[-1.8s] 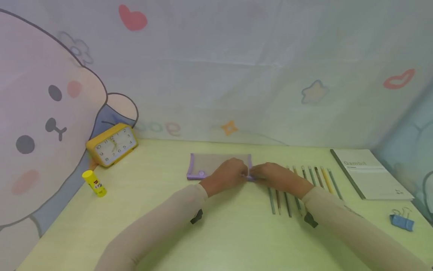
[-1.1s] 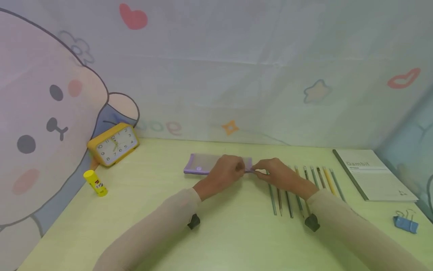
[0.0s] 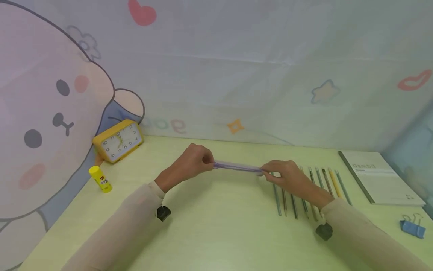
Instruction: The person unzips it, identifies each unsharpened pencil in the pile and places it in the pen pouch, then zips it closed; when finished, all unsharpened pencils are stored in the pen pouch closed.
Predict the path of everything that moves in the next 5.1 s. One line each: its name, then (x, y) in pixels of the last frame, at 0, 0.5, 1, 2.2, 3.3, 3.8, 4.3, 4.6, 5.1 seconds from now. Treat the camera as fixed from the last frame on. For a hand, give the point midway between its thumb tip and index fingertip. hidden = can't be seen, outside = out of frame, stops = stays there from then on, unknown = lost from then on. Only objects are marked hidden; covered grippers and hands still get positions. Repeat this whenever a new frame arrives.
light yellow pencil: (337, 189) (337, 189) (337, 189) (337, 189) (337, 189) (338, 188) (263, 189) (236, 179) (225, 172)
left hand: (212, 163) (182, 161) (194, 161) (217, 166) (218, 166) (218, 166) (221, 165) stops
right hand: (258, 172) (259, 169) (258, 164) (271, 156) (323, 183) (322, 170) (252, 167) (233, 166) (229, 169)

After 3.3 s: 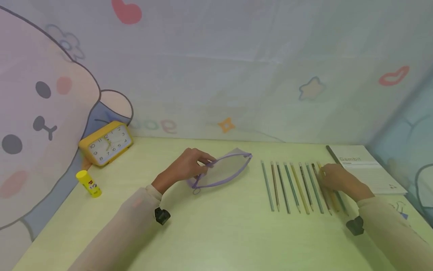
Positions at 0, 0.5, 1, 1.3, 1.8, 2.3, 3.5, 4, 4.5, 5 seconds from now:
light yellow pencil: (329, 188) (327, 178) (256, 181) (229, 175) (217, 169) hidden hidden hidden hidden hidden
green pencil: (315, 188) (315, 188) (315, 188) (315, 188) (315, 188) (315, 188) (315, 188) (285, 182) (250, 174) (224, 166)
right hand: (313, 176) (312, 163) (245, 163) (226, 163) (222, 166) (235, 161) (303, 182) unknown

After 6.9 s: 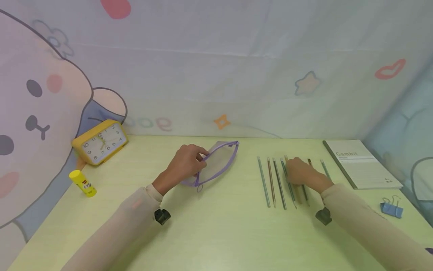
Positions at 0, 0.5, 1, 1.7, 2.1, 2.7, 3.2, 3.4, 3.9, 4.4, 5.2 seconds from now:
yellow pencil: (295, 182) (293, 175) (254, 167) (215, 164) hidden hidden hidden hidden hidden hidden hidden
dark navy pencil: (279, 184) (279, 184) (279, 184) (279, 184) (279, 184) (279, 184) (279, 184) (279, 184) (269, 186) (244, 170) (205, 165)
right hand: (287, 174) (283, 169) (242, 158) (211, 162) (215, 157) (261, 157) (275, 176) (272, 176) (272, 179) (253, 159) (211, 158)

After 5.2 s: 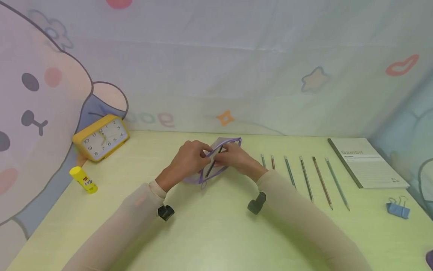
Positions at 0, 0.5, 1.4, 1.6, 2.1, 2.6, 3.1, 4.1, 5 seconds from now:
gray-blue pencil: (264, 163) (264, 163) (264, 163) (264, 163) (266, 180) (252, 167) (225, 161) (213, 151) hidden
left hand: (211, 154) (211, 154) (208, 154) (208, 154) (208, 154) (208, 154) (209, 153) (206, 152) (193, 174)
right hand: (214, 155) (218, 155) (259, 168) (258, 172) (258, 175) (243, 157) (224, 154) (207, 182) (204, 173)

